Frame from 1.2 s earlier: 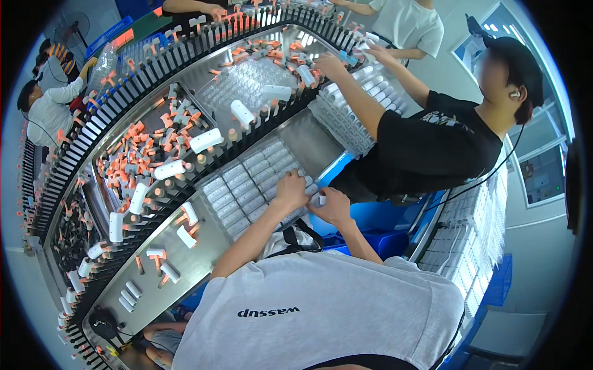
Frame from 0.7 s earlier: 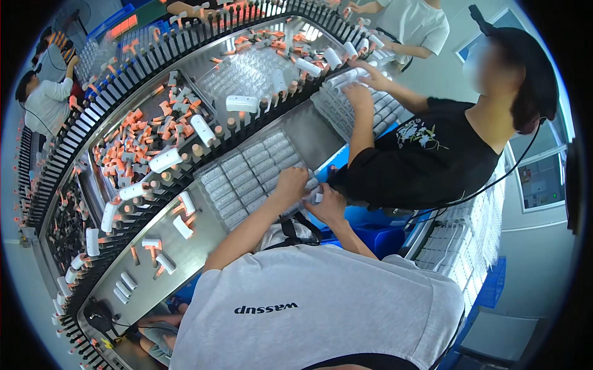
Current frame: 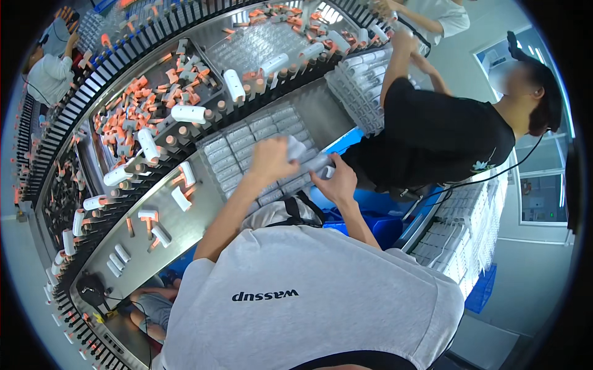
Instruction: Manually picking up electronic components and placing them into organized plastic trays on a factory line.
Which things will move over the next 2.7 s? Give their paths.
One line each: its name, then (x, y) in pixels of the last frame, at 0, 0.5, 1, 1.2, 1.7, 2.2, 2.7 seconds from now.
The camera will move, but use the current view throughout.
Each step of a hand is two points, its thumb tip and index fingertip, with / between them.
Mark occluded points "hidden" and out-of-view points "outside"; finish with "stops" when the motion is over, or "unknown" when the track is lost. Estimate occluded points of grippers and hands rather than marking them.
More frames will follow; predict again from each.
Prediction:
small bunch of white plastic casings: (295, 148) (248, 155) (248, 152) (251, 139) (251, 135) stops
white plastic casing: (327, 172) (282, 139) (296, 139) (293, 132) (290, 140) (289, 140) hidden
left hand: (292, 164)/(282, 145) (247, 170)/(243, 146) (247, 164)/(245, 151) (247, 150)/(243, 134) (255, 140)/(248, 128) stops
right hand: (312, 172)/(328, 157) (270, 145)/(288, 124) (287, 141)/(293, 135) (284, 136)/(292, 127) (284, 145)/(291, 133) (284, 144)/(290, 134) unknown

